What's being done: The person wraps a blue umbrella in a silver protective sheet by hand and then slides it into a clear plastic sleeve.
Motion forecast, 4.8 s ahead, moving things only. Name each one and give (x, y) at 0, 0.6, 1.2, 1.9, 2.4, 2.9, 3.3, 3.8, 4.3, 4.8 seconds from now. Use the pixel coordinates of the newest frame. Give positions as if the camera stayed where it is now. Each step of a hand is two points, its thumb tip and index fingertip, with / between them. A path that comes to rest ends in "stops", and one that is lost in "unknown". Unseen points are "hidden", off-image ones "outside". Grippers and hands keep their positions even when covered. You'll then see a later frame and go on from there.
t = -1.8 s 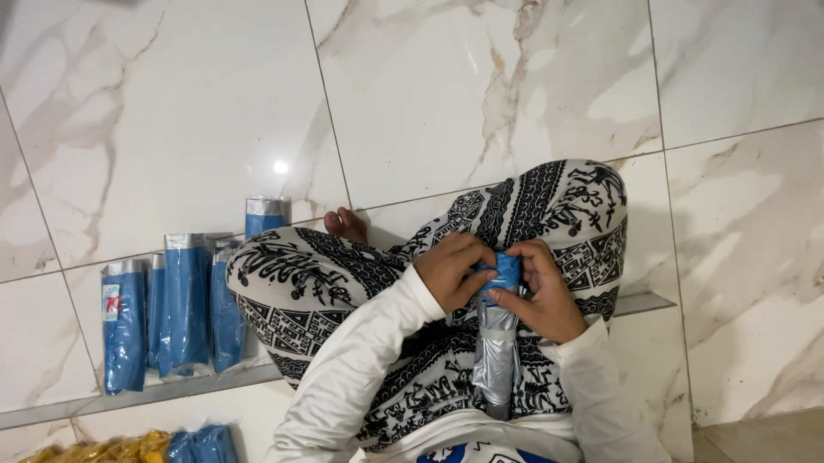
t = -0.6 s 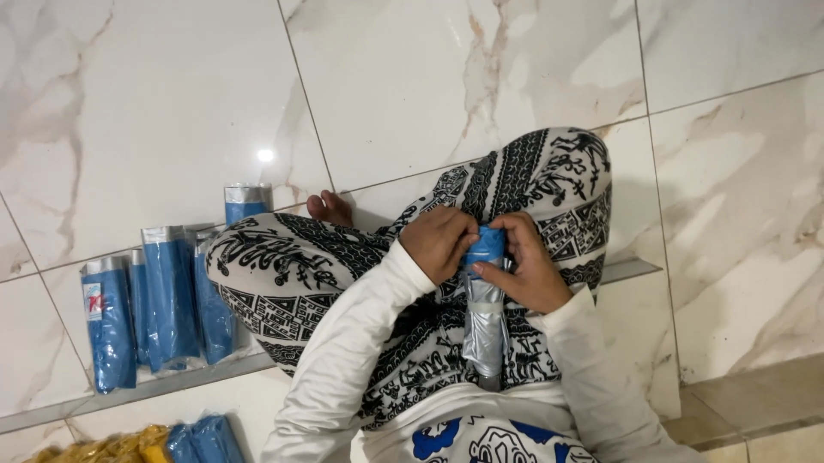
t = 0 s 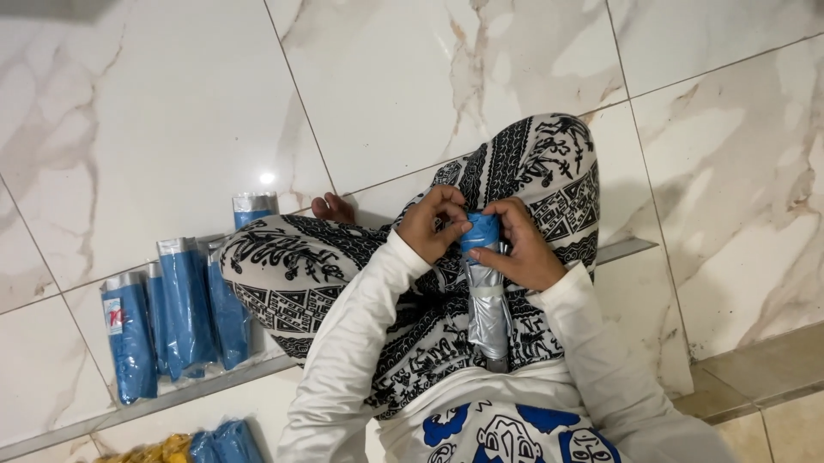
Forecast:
folded blue and silver umbrella: (487, 288) (486, 288) (482, 282) (482, 272) (485, 271) (502, 266) (559, 250) (643, 236) (638, 235) (618, 228)
left hand: (469, 226)/(461, 203) (465, 224)/(466, 219) (457, 214)/(459, 217) (482, 243)/(448, 190) (475, 238)/(463, 204) (502, 252)/(498, 233) (559, 259)/(566, 241) (642, 272)/(643, 276) (639, 272)/(631, 274) (609, 261)/(618, 264)
right hand: (474, 255)/(484, 216) (472, 254)/(483, 216) (469, 254)/(485, 196) (457, 261)/(501, 195) (464, 279)/(489, 209) (476, 280)/(507, 222) (523, 274)/(571, 225) (569, 245)/(639, 240) (580, 255)/(633, 258) (570, 248)/(625, 255)

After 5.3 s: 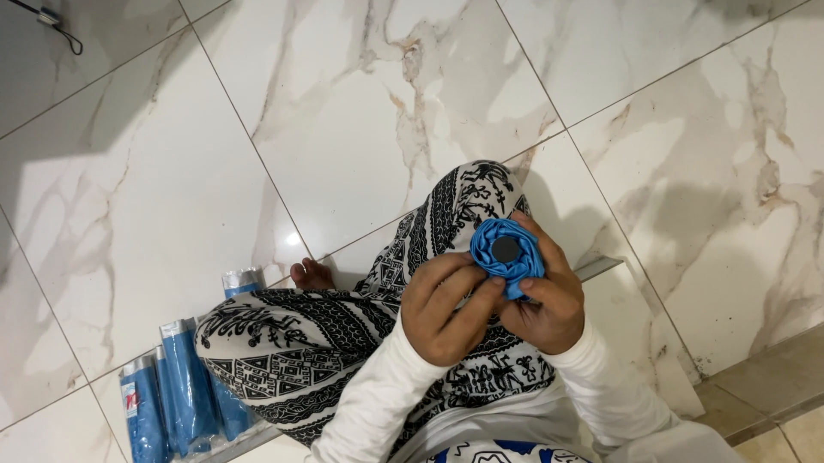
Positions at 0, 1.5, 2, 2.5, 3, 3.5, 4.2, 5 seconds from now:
folded blue and silver umbrella: (506, 256) (496, 254) (490, 255) (484, 251) (486, 249) (485, 243) (483, 247) (474, 247)
left hand: (505, 286)/(506, 275) (496, 271)/(497, 285) (492, 279)/(497, 283) (484, 263)/(487, 266) (488, 262)/(493, 264) (485, 252)/(488, 262) (488, 271)/(492, 284) (472, 261)/(470, 281)
right hand: (485, 295)/(515, 283) (483, 277)/(501, 277) (481, 278)/(503, 278) (477, 269)/(497, 276) (478, 266)/(499, 270) (475, 260)/(500, 259) (474, 273)/(492, 271) (468, 271)/(487, 273)

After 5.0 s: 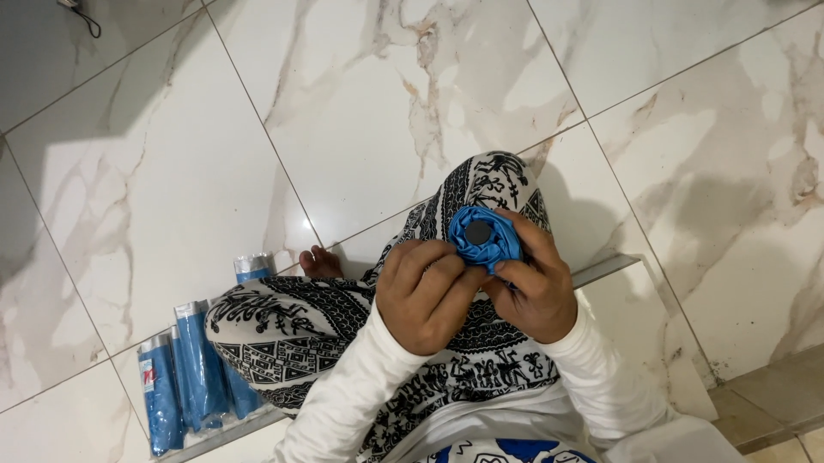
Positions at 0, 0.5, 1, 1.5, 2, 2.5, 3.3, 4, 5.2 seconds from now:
folded blue and silver umbrella: (484, 240) (485, 237) (482, 239) (476, 238) (483, 242) (511, 232) (501, 232) (527, 229) (476, 290)
left hand: (480, 255)/(478, 275) (475, 257)/(470, 257) (471, 257)/(463, 261) (461, 255)/(457, 256) (467, 258)/(460, 259) (497, 240)/(498, 239) (485, 244)/(484, 242) (519, 265)/(477, 179) (463, 231)/(449, 208)
right hand: (479, 265)/(498, 267) (477, 259)/(498, 257) (477, 264)/(500, 257) (474, 261)/(492, 256) (479, 263)/(503, 258) (498, 255)/(532, 248) (489, 258)/(519, 250) (501, 260)/(552, 236) (477, 339)/(469, 279)

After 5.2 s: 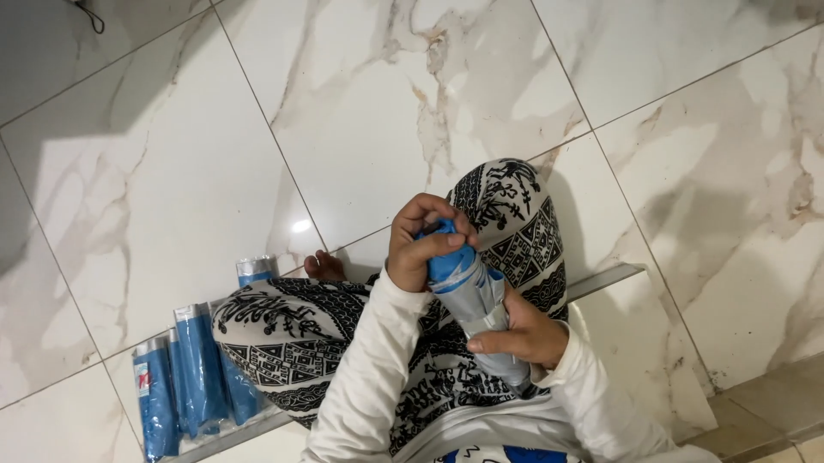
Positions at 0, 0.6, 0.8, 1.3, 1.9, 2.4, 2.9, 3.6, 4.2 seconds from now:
folded blue and silver umbrella: (472, 298) (469, 253) (446, 264) (437, 289) (435, 295) (428, 300) (410, 279) (404, 274) (357, 218)
left hand: (462, 240)/(449, 218) (461, 267)/(415, 216) (481, 266)/(451, 233) (450, 265)/(427, 250) (443, 274)/(427, 243) (437, 276)/(411, 234) (433, 267)/(396, 240) (418, 252)/(394, 226) (372, 207)/(346, 187)
right hand: (472, 347)/(465, 288) (460, 301)/(492, 249) (455, 314)/(485, 261) (438, 349)/(439, 279) (444, 353)/(431, 292) (438, 357)/(425, 315) (415, 335)/(416, 281) (409, 314)/(399, 283) (362, 263)/(371, 224)

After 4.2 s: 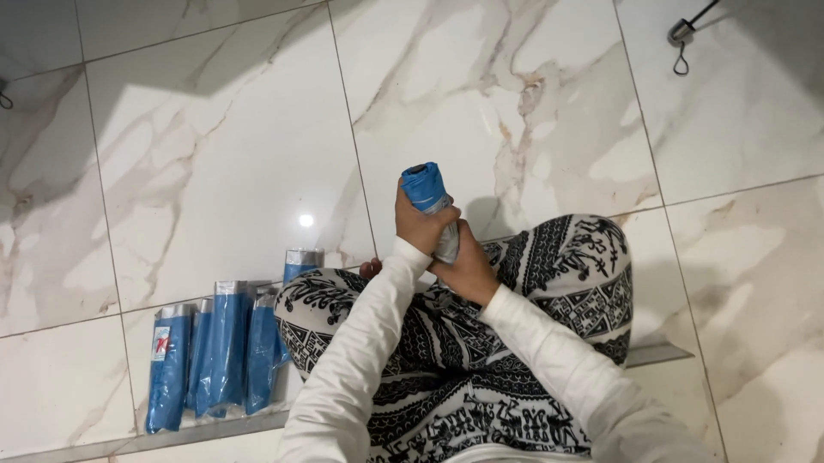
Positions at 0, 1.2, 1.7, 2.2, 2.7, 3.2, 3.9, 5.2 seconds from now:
folded blue and silver umbrella: (434, 216) (450, 177) (440, 180) (428, 179) stops
blue fabric umbrella cover: (299, 274) (299, 274) (299, 274) (299, 274) (299, 274) (283, 302) (388, 236) (399, 253)
clear plastic sleeve: (299, 274) (299, 274) (299, 274) (299, 274) (299, 274) (284, 302) (386, 235) (349, 200)
left hand: (452, 209)/(431, 184) (432, 150)/(412, 155) (460, 184)/(432, 181) (430, 194)/(409, 172) (273, 272)/(247, 261) (309, 316)/(298, 300) (415, 230)/(409, 236) (368, 195)/(363, 195)
right hand: (423, 259)/(436, 225) (431, 195)/(433, 178) (431, 196)/(446, 169) (427, 199)/(432, 168) (322, 262)/(320, 242) (310, 266)/(315, 249) (428, 262)/(441, 267) (445, 302)/(448, 316)

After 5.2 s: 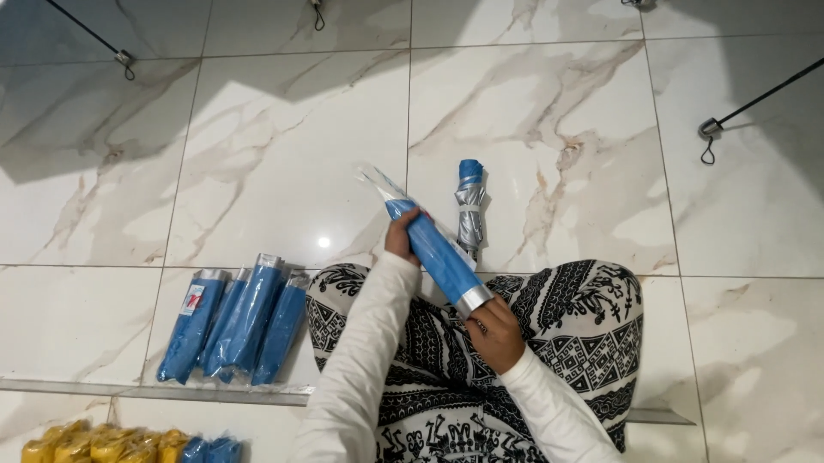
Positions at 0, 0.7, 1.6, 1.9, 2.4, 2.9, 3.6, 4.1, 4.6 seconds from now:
folded blue and silver umbrella: (470, 208) (470, 208) (470, 208) (470, 208) (470, 208) (477, 204) (477, 204) (507, 234) (491, 291)
blue fabric umbrella cover: (438, 257) (486, 255) (453, 230) (458, 225) (450, 223) (441, 225) (436, 214) (434, 219) (440, 223)
clear plastic sleeve: (400, 210) (398, 198) (389, 152) stops
left hand: (417, 210)/(410, 211) (411, 187)/(378, 211) (470, 288)/(472, 268) (460, 277)/(454, 269) (451, 263)/(455, 257) (449, 266)/(456, 252) (450, 263)/(457, 245) (448, 268)/(454, 244) (446, 269)/(455, 242)
right hand: (467, 311)/(468, 323) (501, 288)/(500, 292) (465, 289)/(466, 283) (465, 287)/(465, 272) (478, 259)/(482, 252) (477, 234)/(499, 215) (470, 231)/(488, 211) (500, 273)/(489, 236) (495, 280)/(476, 291)

